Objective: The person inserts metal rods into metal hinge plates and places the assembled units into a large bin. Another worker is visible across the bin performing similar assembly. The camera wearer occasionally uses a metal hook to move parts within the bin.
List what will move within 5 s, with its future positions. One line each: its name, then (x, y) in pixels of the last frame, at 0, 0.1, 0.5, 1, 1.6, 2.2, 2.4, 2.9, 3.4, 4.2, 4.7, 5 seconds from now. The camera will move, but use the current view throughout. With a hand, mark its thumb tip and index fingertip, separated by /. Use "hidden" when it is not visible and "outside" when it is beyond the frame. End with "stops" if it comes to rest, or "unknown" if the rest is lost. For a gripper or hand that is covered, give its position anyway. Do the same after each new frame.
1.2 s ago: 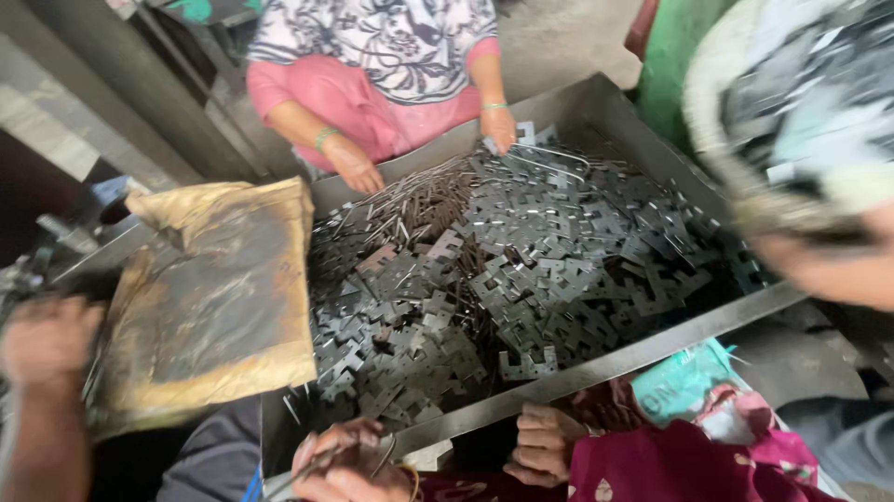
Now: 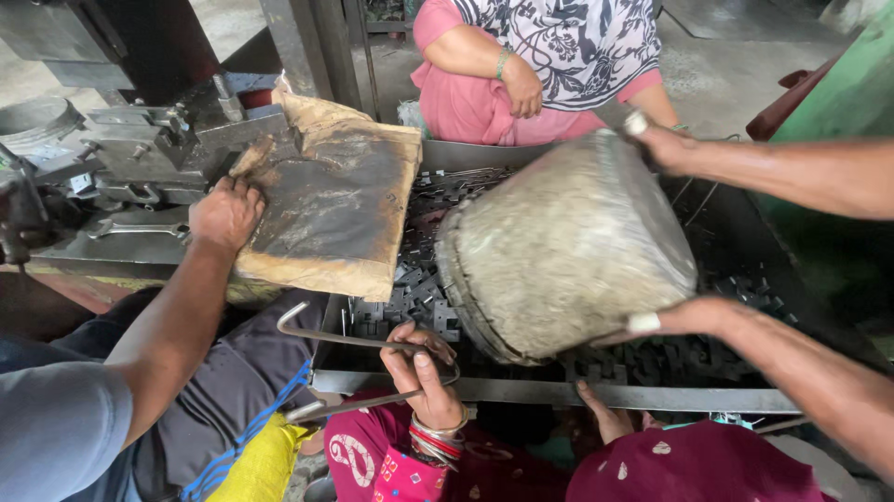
bent metal double hook: (366, 370) (367, 369) (345, 372) (354, 353) (370, 342) (369, 339) (365, 335) (428, 259) (465, 261) (433, 303) stops
notched steel hinge plate: hidden hidden hidden hidden hidden hidden hidden hidden hidden hidden (749, 311) (668, 322)
left hand: (231, 210)/(238, 199) (246, 204)/(246, 196) (266, 210)/(258, 198) (404, 268)/(384, 244) (427, 330)/(419, 308) (424, 331)/(415, 309) (424, 328)/(414, 307) (470, 303)/(455, 288) (471, 295)/(438, 266) (574, 378)/(571, 349) (574, 343)/(566, 335) (544, 292)/(544, 301)
right hand: (646, 306)/(599, 339) (612, 264)/(576, 314) (525, 122)/(456, 159) (511, 100)/(468, 89) (542, 126)/(456, 114) (603, 120)/(517, 117) (730, 201)/(758, 115) (568, 374)/(565, 365) (625, 392)/(625, 400) (620, 380)/(635, 365) (749, 342)/(743, 342) (668, 336)/(652, 327)

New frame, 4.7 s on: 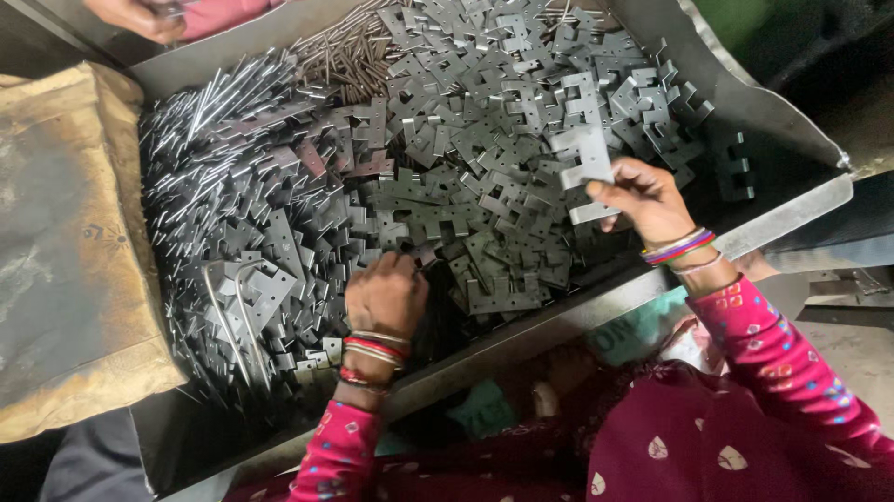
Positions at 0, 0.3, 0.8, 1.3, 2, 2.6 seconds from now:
notched steel hinge plate: (584, 148) (500, 216) (343, 278) (310, 260) (379, 270) outside
notched steel hinge plate: hidden (374, 281) (376, 307) (323, 297) (390, 301) outside
left hand: (418, 278)/(406, 274) (336, 264)/(348, 267) (350, 286)/(346, 289) (301, 270)/(314, 276) (388, 296)/(386, 280) outside
right hand: (593, 189)/(588, 187) (506, 236)/(487, 229) (470, 329)/(452, 326) (475, 235)/(471, 229) (452, 308)/(456, 279) (477, 318)/(459, 289)

